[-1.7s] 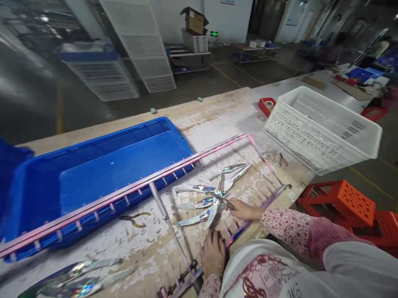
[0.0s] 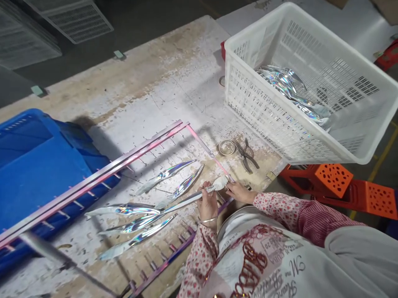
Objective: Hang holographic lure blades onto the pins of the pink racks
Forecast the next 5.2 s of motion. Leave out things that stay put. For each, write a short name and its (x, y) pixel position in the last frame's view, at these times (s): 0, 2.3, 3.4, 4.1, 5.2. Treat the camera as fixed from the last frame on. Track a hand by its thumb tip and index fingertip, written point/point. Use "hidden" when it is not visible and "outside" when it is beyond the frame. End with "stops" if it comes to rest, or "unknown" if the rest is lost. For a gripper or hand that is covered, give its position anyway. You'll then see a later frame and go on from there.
holographic lure blade: (190, 199) hidden (196, 164) stops
holographic lure blade: (183, 188) (183, 188) (157, 218) (176, 228) (177, 177)
right hand: (227, 193)/(226, 192) (182, 132)/(168, 131) (209, 205)/(211, 206) (210, 207)/(211, 205) (156, 142)/(150, 132)

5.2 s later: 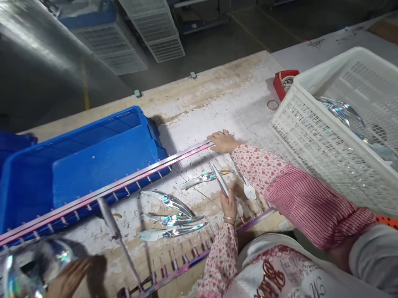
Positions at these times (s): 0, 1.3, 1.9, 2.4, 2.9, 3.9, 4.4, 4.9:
holographic lure blade: (204, 178) (205, 177) (172, 237) (190, 239) (189, 241) (205, 201) (209, 195) (212, 189)
left hand: (229, 188)/(231, 194) (207, 190)/(203, 191) (174, 231)/(177, 228) (202, 235)/(203, 227) (204, 234)/(203, 224) (209, 205)/(213, 208) unknown
right hand: (210, 146)/(208, 137) (236, 192)/(232, 190) (224, 228)/(224, 229) (225, 229)/(225, 227) (224, 229)/(225, 227) (196, 159)/(194, 154) (195, 159)/(193, 148) (197, 160)/(193, 148)

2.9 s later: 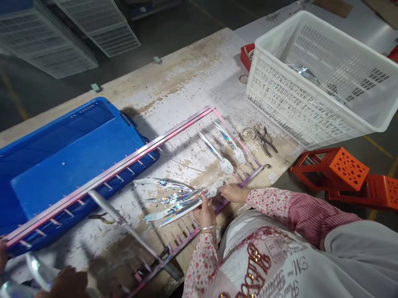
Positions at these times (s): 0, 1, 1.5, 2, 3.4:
holographic lure blade: (192, 207) (196, 172) (197, 167) (198, 163) (198, 163)
left hand: (204, 196)/(201, 192) (203, 174)/(207, 177) unknown
right hand: (222, 194)/(222, 193) (179, 134)/(177, 131) (180, 138)/(174, 128) (181, 138)/(175, 128) (212, 208)/(211, 206)

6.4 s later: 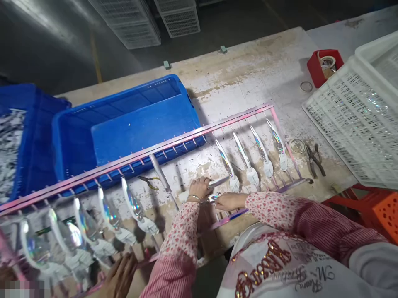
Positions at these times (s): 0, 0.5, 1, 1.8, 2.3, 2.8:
holographic lure blade: (199, 190) (177, 192) (195, 224) (194, 203) hidden hidden
holographic lure blade: (213, 198) (188, 162) stops
left hand: (211, 187)/(209, 181) (191, 194)/(184, 185) (145, 225)/(146, 223) (158, 227)/(152, 223) unknown
right hand: (215, 207)/(218, 208) (222, 197)/(220, 194) (226, 210)/(224, 208) (226, 211)/(225, 208) (227, 215)/(224, 211) (200, 136)/(198, 128)

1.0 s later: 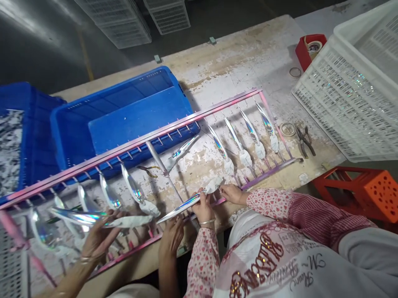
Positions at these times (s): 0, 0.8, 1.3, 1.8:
holographic lure blade: (191, 201) (191, 187) hidden hidden
left hand: (144, 201)/(145, 202) (158, 208)/(152, 206) unknown
right hand: (222, 193)/(220, 192) (222, 194)/(222, 191) (224, 197)/(220, 195) (192, 123)/(190, 116)

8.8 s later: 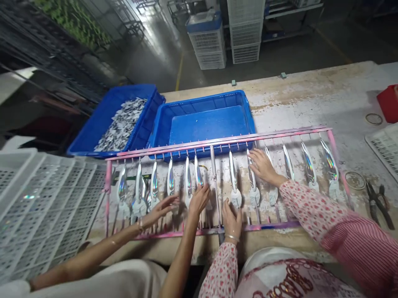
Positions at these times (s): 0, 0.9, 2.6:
left hand: (226, 207)/(225, 202) (266, 290)/(263, 277) (326, 273)/(314, 264)
right hand: (250, 164)/(246, 155) (275, 274)/(270, 277) (351, 250)/(344, 245)

